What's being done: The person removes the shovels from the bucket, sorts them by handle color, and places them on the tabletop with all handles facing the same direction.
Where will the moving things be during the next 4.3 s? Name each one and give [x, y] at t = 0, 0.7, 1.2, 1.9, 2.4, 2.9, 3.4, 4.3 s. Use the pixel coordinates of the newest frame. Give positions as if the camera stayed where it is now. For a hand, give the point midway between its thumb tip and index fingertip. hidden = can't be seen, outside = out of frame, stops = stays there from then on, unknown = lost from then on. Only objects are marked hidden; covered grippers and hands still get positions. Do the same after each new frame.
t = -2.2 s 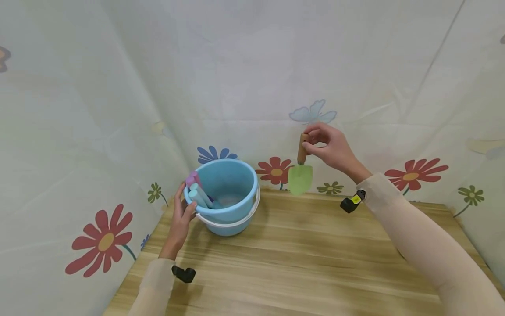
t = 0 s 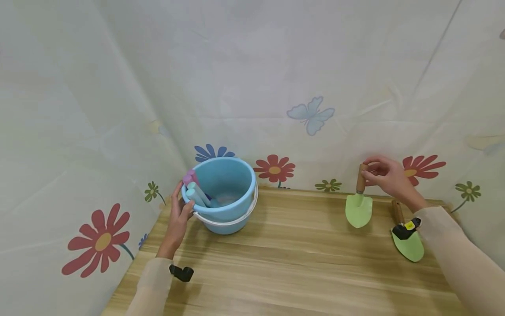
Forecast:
green shovel with wooden handle: [359, 202] [377, 218] [382, 226] [378, 230] stops
right hand: [354, 169] [370, 184] [370, 190] [365, 197] stops

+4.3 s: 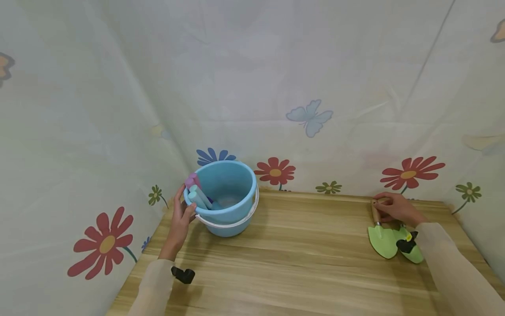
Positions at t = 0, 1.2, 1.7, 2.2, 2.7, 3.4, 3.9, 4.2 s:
right hand: [364, 201] [366, 194] [360, 192] [351, 188] [337, 184] [321, 177] [306, 171] [297, 168]

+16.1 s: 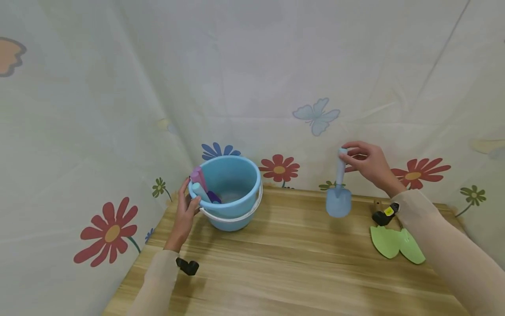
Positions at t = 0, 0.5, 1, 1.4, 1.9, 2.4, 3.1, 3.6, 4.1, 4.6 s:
blue shovel with pale blue handle: [339, 190] [348, 203] [349, 215] [348, 221] [349, 227] [348, 230] stops
right hand: [334, 153] [343, 166] [342, 178] [340, 185] [339, 191] [337, 196] [336, 198] stops

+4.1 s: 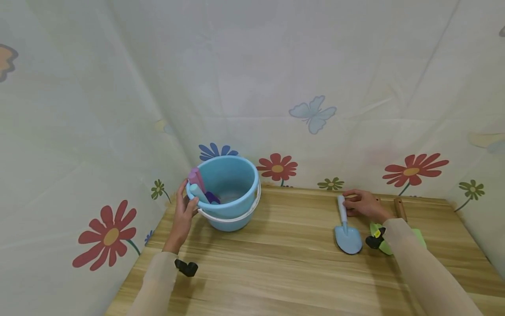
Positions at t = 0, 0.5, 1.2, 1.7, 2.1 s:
right hand: [335, 198] [335, 198] [337, 190] [328, 186] [319, 180]

